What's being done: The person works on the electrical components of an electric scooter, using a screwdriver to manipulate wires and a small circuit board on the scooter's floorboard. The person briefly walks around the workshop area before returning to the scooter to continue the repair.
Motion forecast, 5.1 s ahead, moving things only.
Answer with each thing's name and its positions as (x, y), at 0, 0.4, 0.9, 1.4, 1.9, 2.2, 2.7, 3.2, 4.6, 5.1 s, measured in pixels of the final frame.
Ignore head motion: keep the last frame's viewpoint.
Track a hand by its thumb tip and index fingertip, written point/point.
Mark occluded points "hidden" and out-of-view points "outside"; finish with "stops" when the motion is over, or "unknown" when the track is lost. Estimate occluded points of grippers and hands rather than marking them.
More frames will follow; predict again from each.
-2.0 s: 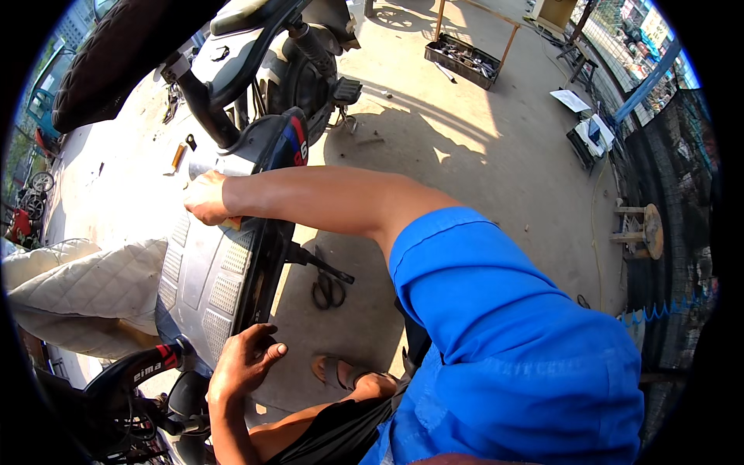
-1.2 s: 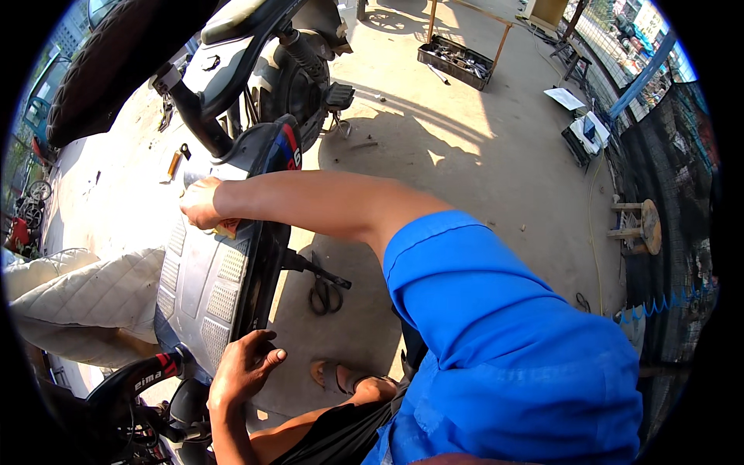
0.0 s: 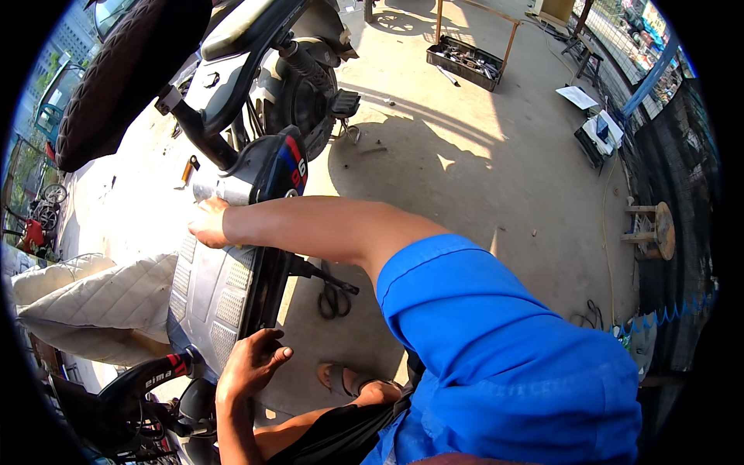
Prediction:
bunch of keys with a red-orange tag: hidden (237, 239) (239, 238) (240, 231) (216, 228) (220, 233) (225, 232) (207, 227) (230, 218) (230, 223)
right hand: (207, 234)/(205, 231) (212, 231)/(211, 230) (214, 231)/(214, 228) (206, 230)/(213, 218) (192, 216)/(206, 204) (204, 221)/(215, 208) (206, 228)/(218, 212) (186, 217)/(200, 220) (209, 217)/(224, 212) (210, 219)/(225, 210)

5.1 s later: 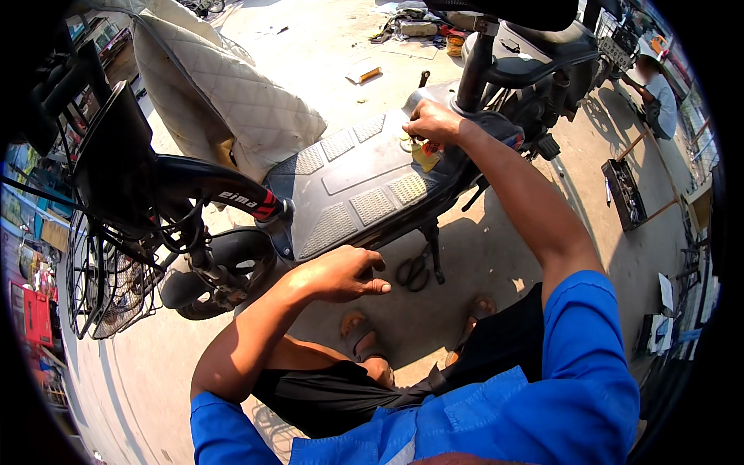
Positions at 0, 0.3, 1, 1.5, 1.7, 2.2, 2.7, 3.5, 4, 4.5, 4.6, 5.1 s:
bunch of keys with a red-orange tag: (425, 146) (426, 146) (430, 147) (433, 142) (433, 145) (424, 148) (347, 194) stops
left hand: (390, 289)/(379, 268) (396, 292)/(383, 269) (409, 292)/(389, 275) (407, 288)/(384, 276) (406, 288)/(385, 274) (407, 289)/(385, 276) (404, 292)/(389, 267) (426, 320)/(417, 299) (511, 349)/(515, 321) (517, 354)/(522, 330) (510, 351)/(515, 328) (478, 326)/(484, 307)
right hand: (405, 127)/(419, 133) (410, 129)/(422, 132) (413, 121)/(426, 122) (417, 119)/(428, 116) (418, 121)/(428, 120) (412, 106)/(427, 108) (360, 164)/(351, 157) (403, 162)/(399, 146) (535, 264)/(542, 252) (533, 329)/(544, 323) (525, 338)/(538, 333) (538, 326)/(538, 325)

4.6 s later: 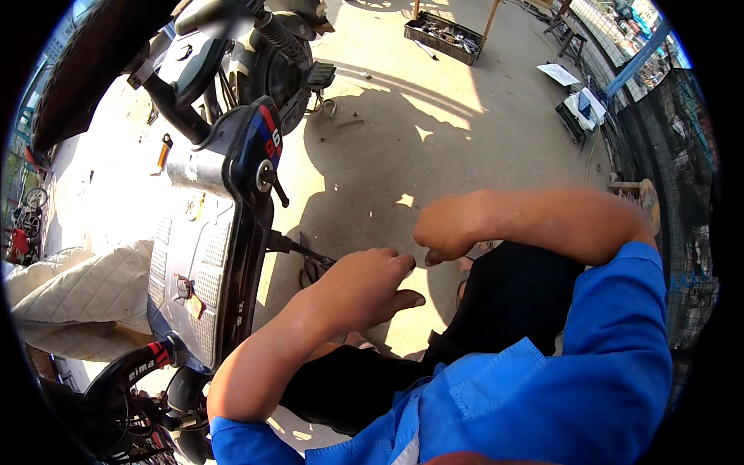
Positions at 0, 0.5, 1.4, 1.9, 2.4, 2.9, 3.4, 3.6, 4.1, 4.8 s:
left hand: (413, 300)/(402, 272) (381, 288)/(373, 265) (461, 196)/(418, 195) (365, 6)/(341, 25) outside outside (643, 83)/(629, 78) (664, 126)/(653, 118) (689, 256)/(682, 252) unknown
right hand: (433, 259)/(444, 241) (434, 239)/(434, 235) (603, 220)/(596, 227) (539, 442)/(537, 448) (461, 411)/(444, 418) (330, 373)/(324, 364) (339, 365)/(332, 351) (349, 348)/(352, 329) (502, 327)/(471, 311) (284, 438)/(289, 424)

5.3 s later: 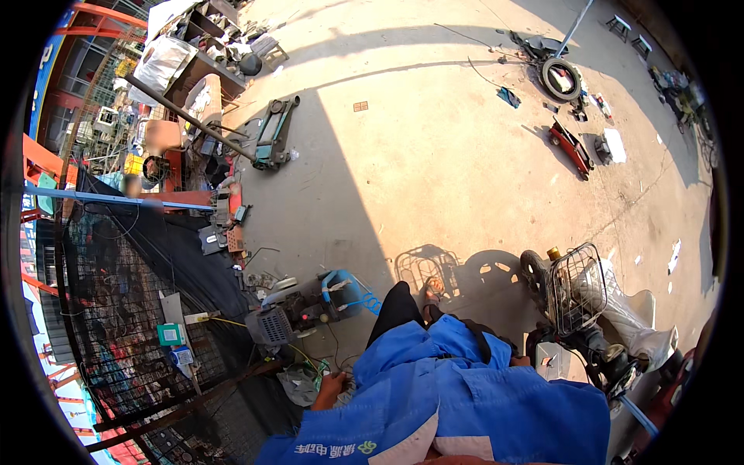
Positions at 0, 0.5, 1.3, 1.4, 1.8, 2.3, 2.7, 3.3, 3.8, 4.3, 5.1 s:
left hand: (344, 371)/(345, 374) (338, 290)/(340, 296) (331, 197)/(332, 207) (337, 178)/(335, 188) (341, 105)/(341, 114) (317, 55)/(317, 59) (350, 36)/(349, 41) (348, 36)/(344, 39) (385, 43)/(380, 48) (408, 38)/(402, 42) (513, 44)/(508, 45)
right hand: (508, 356)/(511, 360) (500, 304)/(502, 312) (505, 217)/(507, 227) (506, 199)/(509, 206) (517, 134)/(514, 138) (445, 137)/(440, 139) (414, 147)/(408, 147) (425, 157)/(418, 158) (417, 188)/(413, 189) (402, 176)/(398, 176) (451, 162)/(447, 158)

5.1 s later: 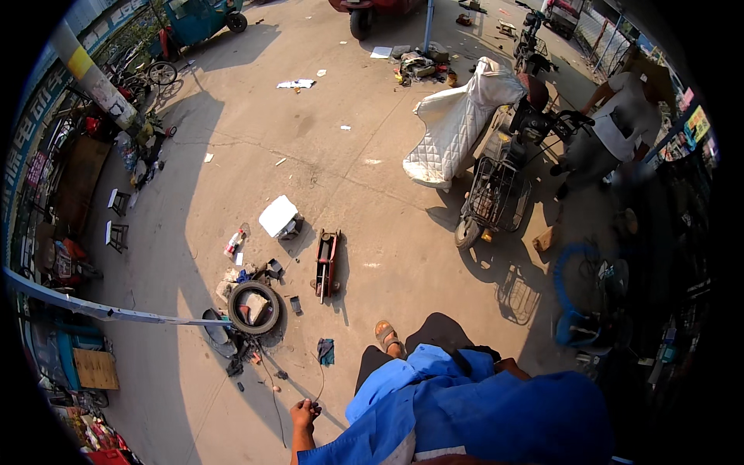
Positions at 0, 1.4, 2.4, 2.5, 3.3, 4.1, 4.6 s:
left hand: (310, 401)/(313, 403) (306, 299)/(308, 305) (282, 249)/(284, 255) (281, 246)/(284, 252) (288, 181)/(290, 188) (303, 87)/(302, 93) (361, 62)/(358, 68)
right hand: (493, 364)/(493, 368) (478, 252)/(490, 241) (472, 234)/(486, 234) (471, 231)/(484, 231) (432, 179)/(432, 185) (417, 120)/(415, 123) (447, 113)/(447, 117)

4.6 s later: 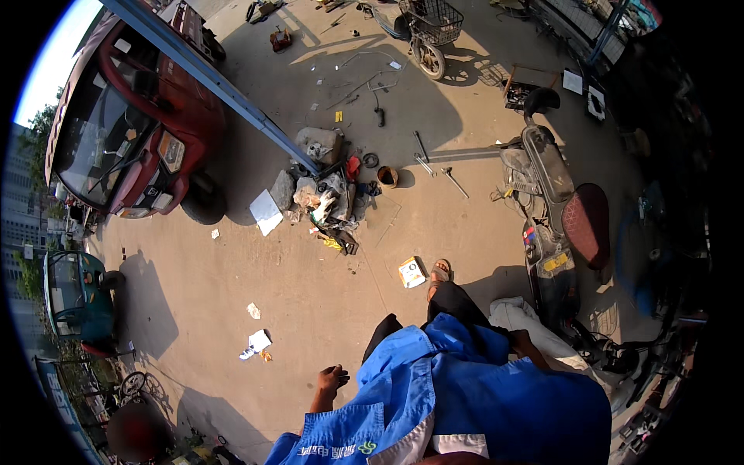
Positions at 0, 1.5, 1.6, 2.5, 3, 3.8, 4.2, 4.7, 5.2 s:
left hand: (338, 364)/(341, 367) (362, 157)/(368, 163) (357, 137)/(364, 144) (275, 86)/(280, 90) (336, 38)/(338, 35) (287, 33)/(291, 35) (256, 52)/(260, 54) (249, 67)/(253, 70) (248, 68)/(252, 71)
right hand: (504, 338)/(505, 338) (454, 58)/(454, 63) (437, 39)/(438, 43) (355, 14)/(360, 17) (283, 11)/(285, 12) (233, 56)/(234, 55) (233, 90)/(234, 89) (245, 115)/(244, 117) (245, 118)/(243, 121)

